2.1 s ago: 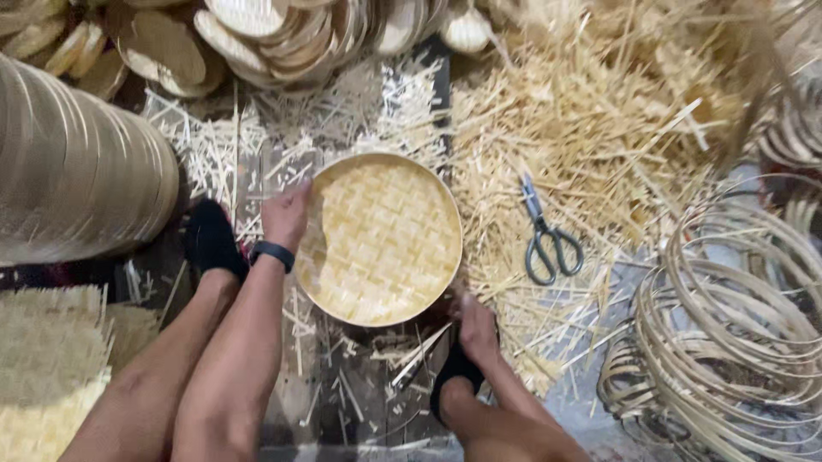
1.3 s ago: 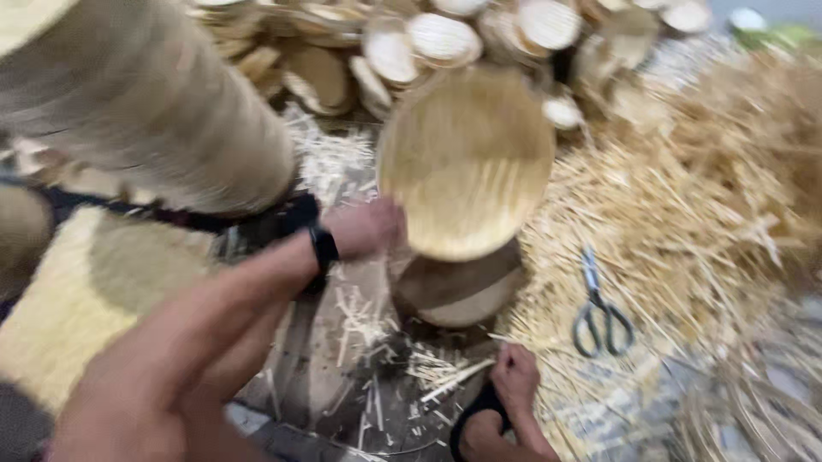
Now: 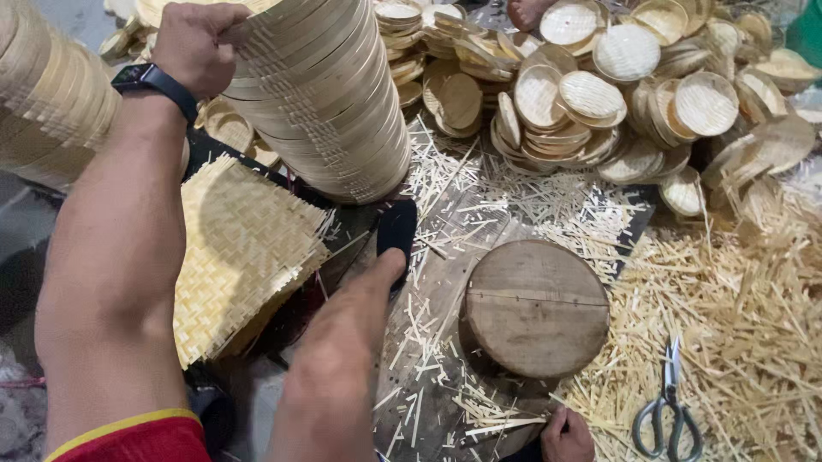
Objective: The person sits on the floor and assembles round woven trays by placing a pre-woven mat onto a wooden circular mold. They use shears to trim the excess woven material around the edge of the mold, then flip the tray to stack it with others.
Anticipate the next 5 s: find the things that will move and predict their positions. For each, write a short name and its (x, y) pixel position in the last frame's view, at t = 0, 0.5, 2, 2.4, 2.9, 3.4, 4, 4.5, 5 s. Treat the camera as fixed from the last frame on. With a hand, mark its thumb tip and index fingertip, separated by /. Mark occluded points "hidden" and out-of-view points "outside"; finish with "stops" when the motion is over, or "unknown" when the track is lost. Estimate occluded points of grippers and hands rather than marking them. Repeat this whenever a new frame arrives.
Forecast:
square woven bamboo mat: (238, 257) (238, 257) (434, 281) (543, 337) (539, 323) (582, 355) (538, 325) (509, 310) (545, 322)
left hand: (220, 39)/(244, 27) (259, 36)/(254, 22) (413, 343)/(427, 298) (502, 422)/(508, 402) (469, 300)/(462, 295) (540, 397)/(550, 390) (468, 303)/(457, 297) (451, 291)/(434, 276) (471, 263)/(450, 222)
right hand: (560, 405)/(556, 405) (559, 393)/(555, 395) (565, 390)/(559, 395) (596, 400)/(603, 414) (598, 382)/(638, 385) (524, 359)/(544, 332) (527, 366)/(549, 338) outside outside

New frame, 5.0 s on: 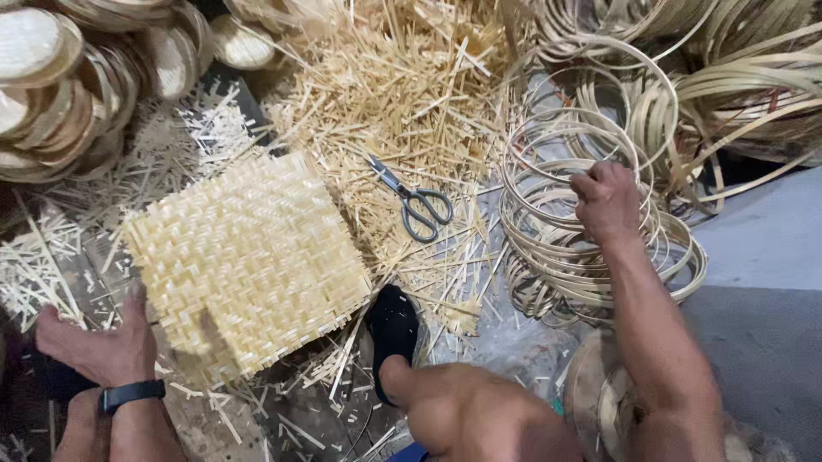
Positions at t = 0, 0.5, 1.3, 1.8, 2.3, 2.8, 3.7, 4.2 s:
thin bamboo hoop: (574, 171) (203, 116) (186, 217) (284, 317) (220, 242) (233, 261) (266, 268) (271, 269)
left hand: (139, 301)/(51, 307) (70, 246)/outside (33, 309)/(66, 291) (160, 296)/(190, 313) (104, 328)/(123, 320) (127, 324)/(128, 307) (195, 315)/(187, 316) (203, 315)/(202, 318)
right hand: (582, 188)/(572, 182) (399, 174)/(395, 169) (301, 118)/(275, 148) (272, 186)/(318, 202) (327, 171)/(312, 192) (328, 212)/(330, 208) (340, 241)/(344, 235) (345, 244)/(349, 238)

